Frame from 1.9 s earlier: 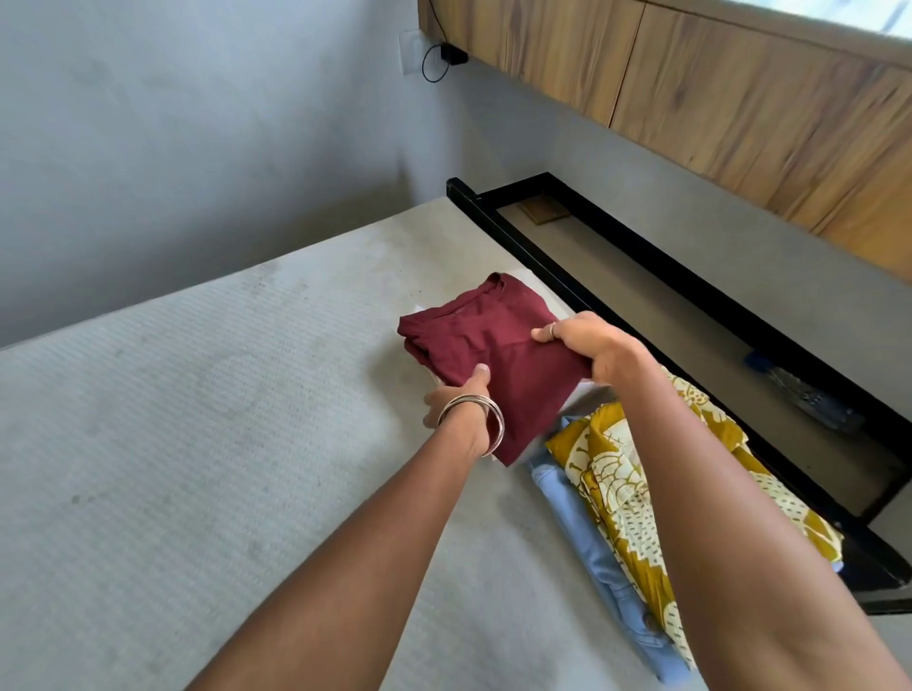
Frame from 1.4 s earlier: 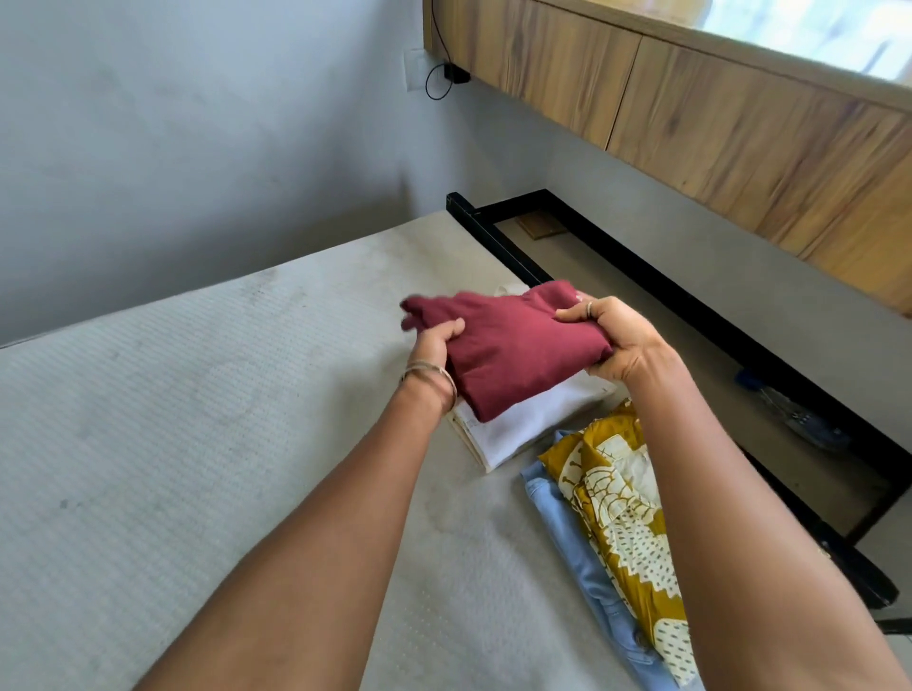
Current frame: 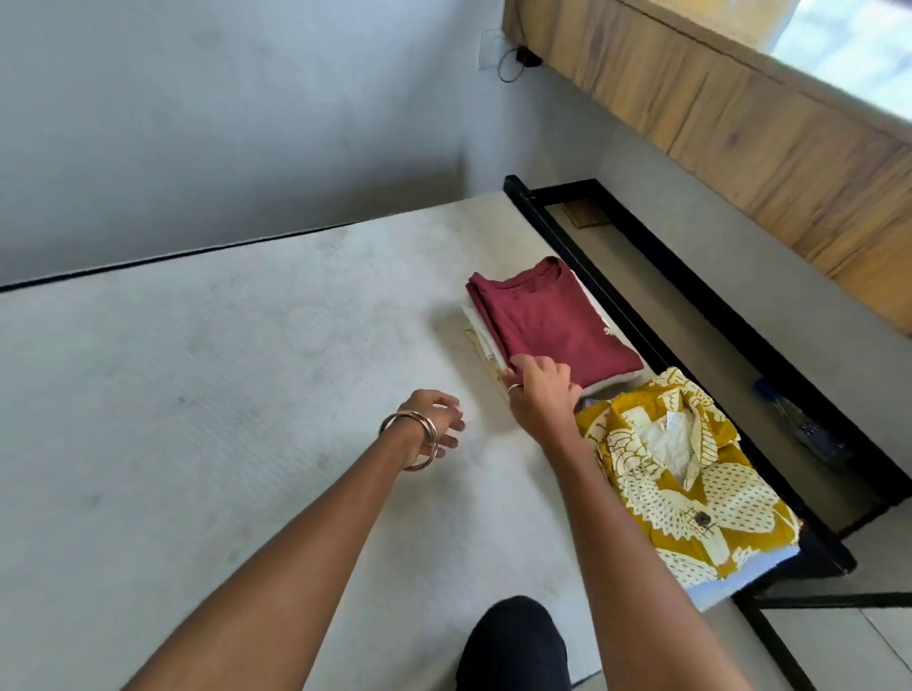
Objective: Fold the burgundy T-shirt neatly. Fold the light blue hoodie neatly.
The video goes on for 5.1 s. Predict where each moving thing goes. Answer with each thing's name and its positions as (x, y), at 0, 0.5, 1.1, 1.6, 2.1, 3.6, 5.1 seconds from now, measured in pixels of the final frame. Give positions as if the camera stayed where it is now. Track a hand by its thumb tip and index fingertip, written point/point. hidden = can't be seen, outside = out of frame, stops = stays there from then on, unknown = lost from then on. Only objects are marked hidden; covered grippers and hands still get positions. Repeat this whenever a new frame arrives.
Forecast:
left hand: (460, 410)/(462, 408) outside/(31, 590) outside unknown
right hand: (509, 369)/(513, 357) (173, 526)/(153, 502) outside outside unknown

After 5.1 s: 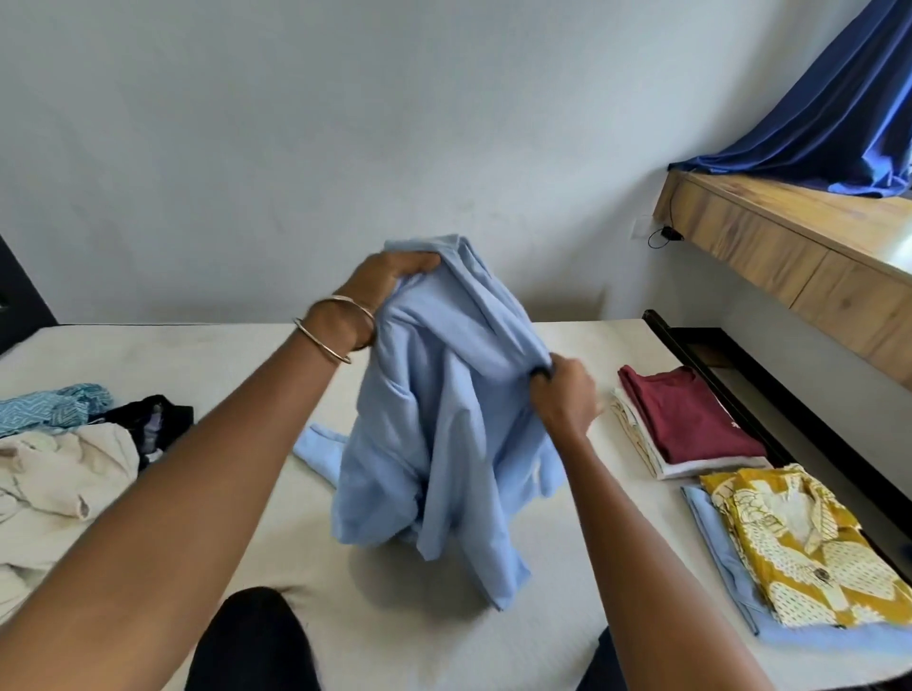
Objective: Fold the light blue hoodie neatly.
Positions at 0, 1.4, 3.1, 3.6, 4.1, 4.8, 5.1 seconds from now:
light blue hoodie: (445, 406) (448, 459) (447, 359) (414, 309) (420, 478) (420, 466) (424, 462)
left hand: (438, 264)/(440, 264) (390, 512)/(397, 490) unknown
right hand: (545, 375)/(542, 367) (522, 558)/(523, 538) (553, 331)/(556, 315) (564, 360)/(549, 332) (562, 579)/(567, 568) (600, 568)/(587, 555) (635, 547)/(616, 543)

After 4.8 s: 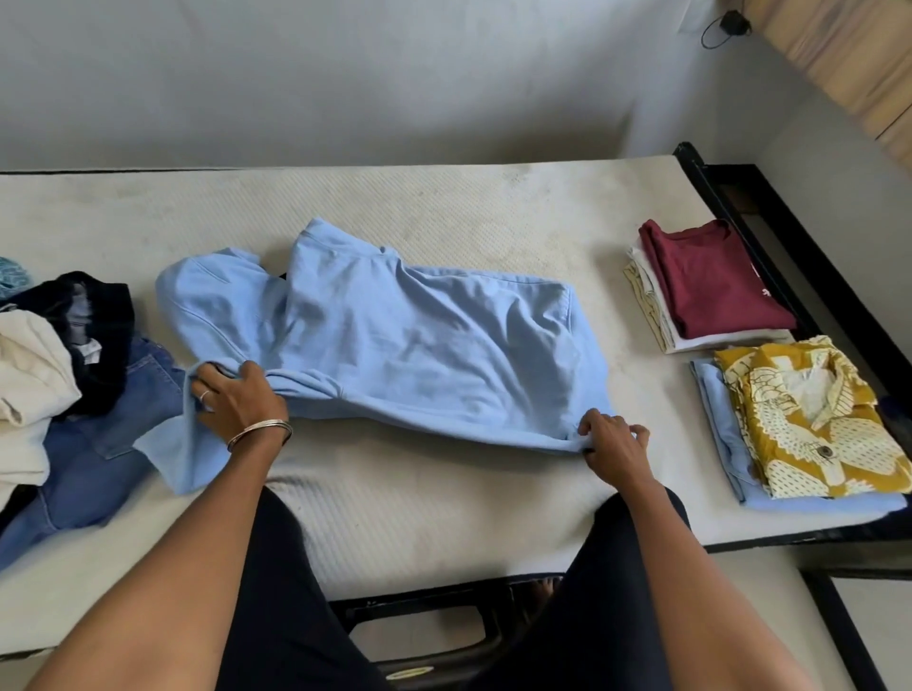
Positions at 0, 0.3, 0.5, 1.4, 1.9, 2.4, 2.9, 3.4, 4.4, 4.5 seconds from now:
light blue hoodie: (406, 349) (411, 345) (417, 356) (417, 345) (415, 360) (418, 360) (414, 355) (423, 361) (425, 368) (422, 369)
left hand: (254, 396)/(252, 389) (250, 410)/(248, 402) (246, 418)/(237, 413) (339, 380)/(333, 387) (343, 429)/(276, 430) (434, 412)/(443, 398) (444, 406)/(438, 379) (447, 464)/(466, 415) (283, 377)/(246, 382) (294, 355)/(258, 369)
right hand: (600, 451)/(588, 439) (641, 433)/(620, 428) (637, 454)/(627, 459) (602, 397)/(626, 391) (621, 424)/(683, 426) (639, 427)/(637, 408) (583, 387)/(600, 370) (642, 425)/(656, 420) (391, 424)/(389, 411) (355, 431)/(357, 409)

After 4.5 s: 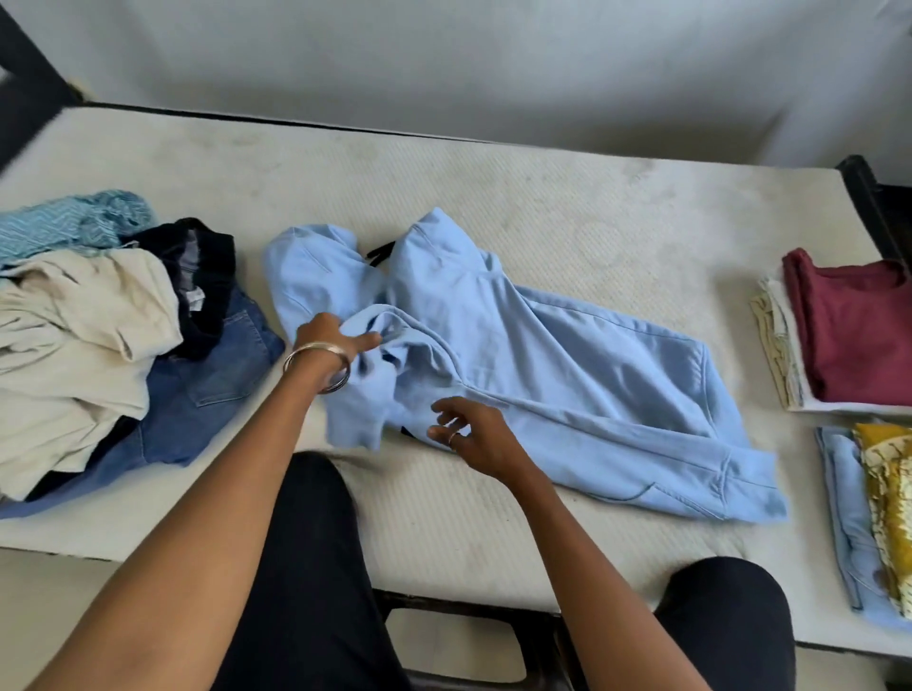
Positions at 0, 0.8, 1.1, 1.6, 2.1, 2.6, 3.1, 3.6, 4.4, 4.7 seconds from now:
left hand: (379, 339)/(341, 347) (380, 423)/(399, 372) (347, 381)/(385, 366) (423, 432)/(466, 406) (438, 448)/(499, 425) (444, 460)/(464, 455) (495, 331)/(511, 287) (524, 312)/(526, 259) (562, 333)/(588, 307) (563, 339)/(584, 301)
right hand: (429, 432)/(433, 407) (614, 446)/(659, 428) (687, 455)/(681, 436) (684, 469)/(727, 447) (630, 459)/(655, 419) (581, 502)/(572, 488) (653, 357)/(662, 334) (707, 333)/(717, 326) (742, 366)/(745, 401) (752, 347)/(707, 374)

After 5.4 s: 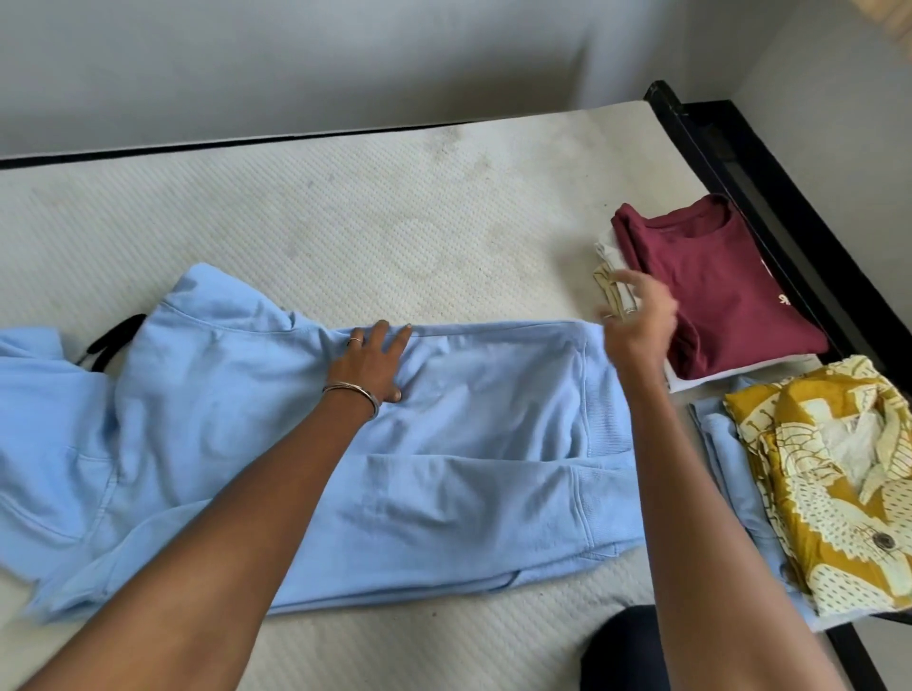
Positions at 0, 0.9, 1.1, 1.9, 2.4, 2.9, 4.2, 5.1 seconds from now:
light blue hoodie: (321, 449) (289, 483) (307, 491) (305, 498) (272, 538) (312, 509) (284, 520) (300, 487)
left hand: (398, 395)/(405, 325) (270, 437)/(309, 421) (281, 514)/(330, 454) (127, 421)/(125, 378) (137, 585)/(186, 423) (141, 543)/(149, 503) (206, 497)/(228, 497) (226, 393)/(214, 368)
right hand: (596, 313)/(614, 274) (623, 447)/(597, 433) (602, 525)/(575, 477) (371, 480)/(337, 459) (266, 489)/(259, 475) (365, 571)/(416, 534) (298, 558)/(369, 526) (541, 524)/(569, 422)

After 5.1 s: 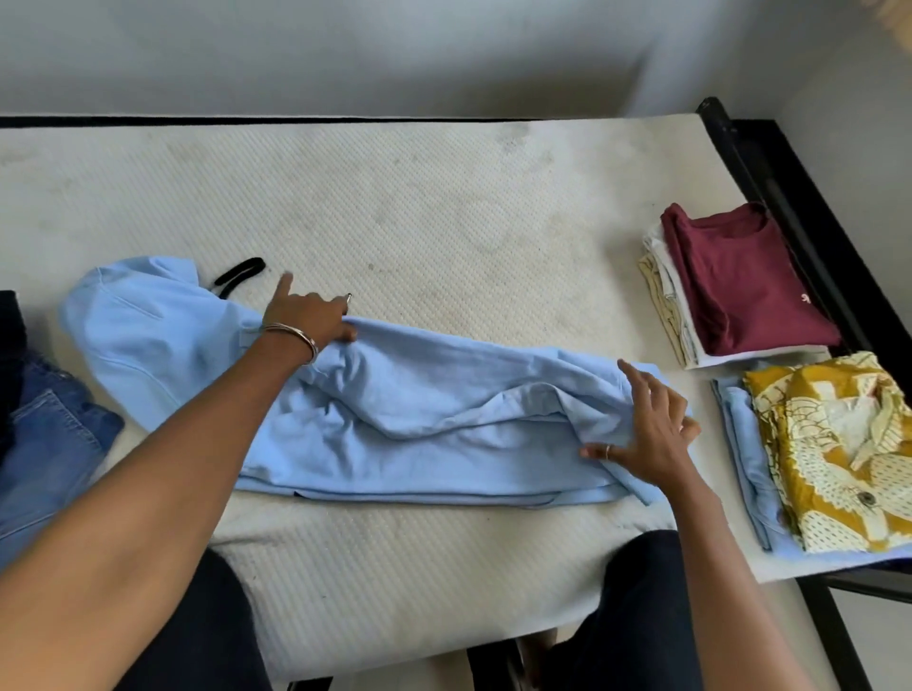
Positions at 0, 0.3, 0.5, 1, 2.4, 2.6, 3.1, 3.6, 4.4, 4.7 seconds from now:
light blue hoodie: (385, 410) (389, 407) (403, 407) (383, 403) (417, 418) (399, 418) (384, 421) (368, 411) (474, 449) (485, 439)
left hand: (340, 324)/(331, 303) (446, 457)/(430, 417) (411, 434)/(446, 409) (437, 438)/(436, 405) (193, 385)/(142, 398) (137, 377)/(137, 376) (105, 389)/(96, 401) (58, 371)/(65, 371) (367, 478)/(364, 413) (306, 455)/(316, 434)
right hand: (586, 456)/(617, 377) (654, 433)/(641, 417) (693, 394)/(675, 383) (634, 422)/(633, 386) (316, 444)/(332, 396) (280, 420)/(311, 369) (253, 370)/(267, 326) (249, 338)/(289, 316) (427, 362)/(413, 376) (401, 412)/(413, 379)

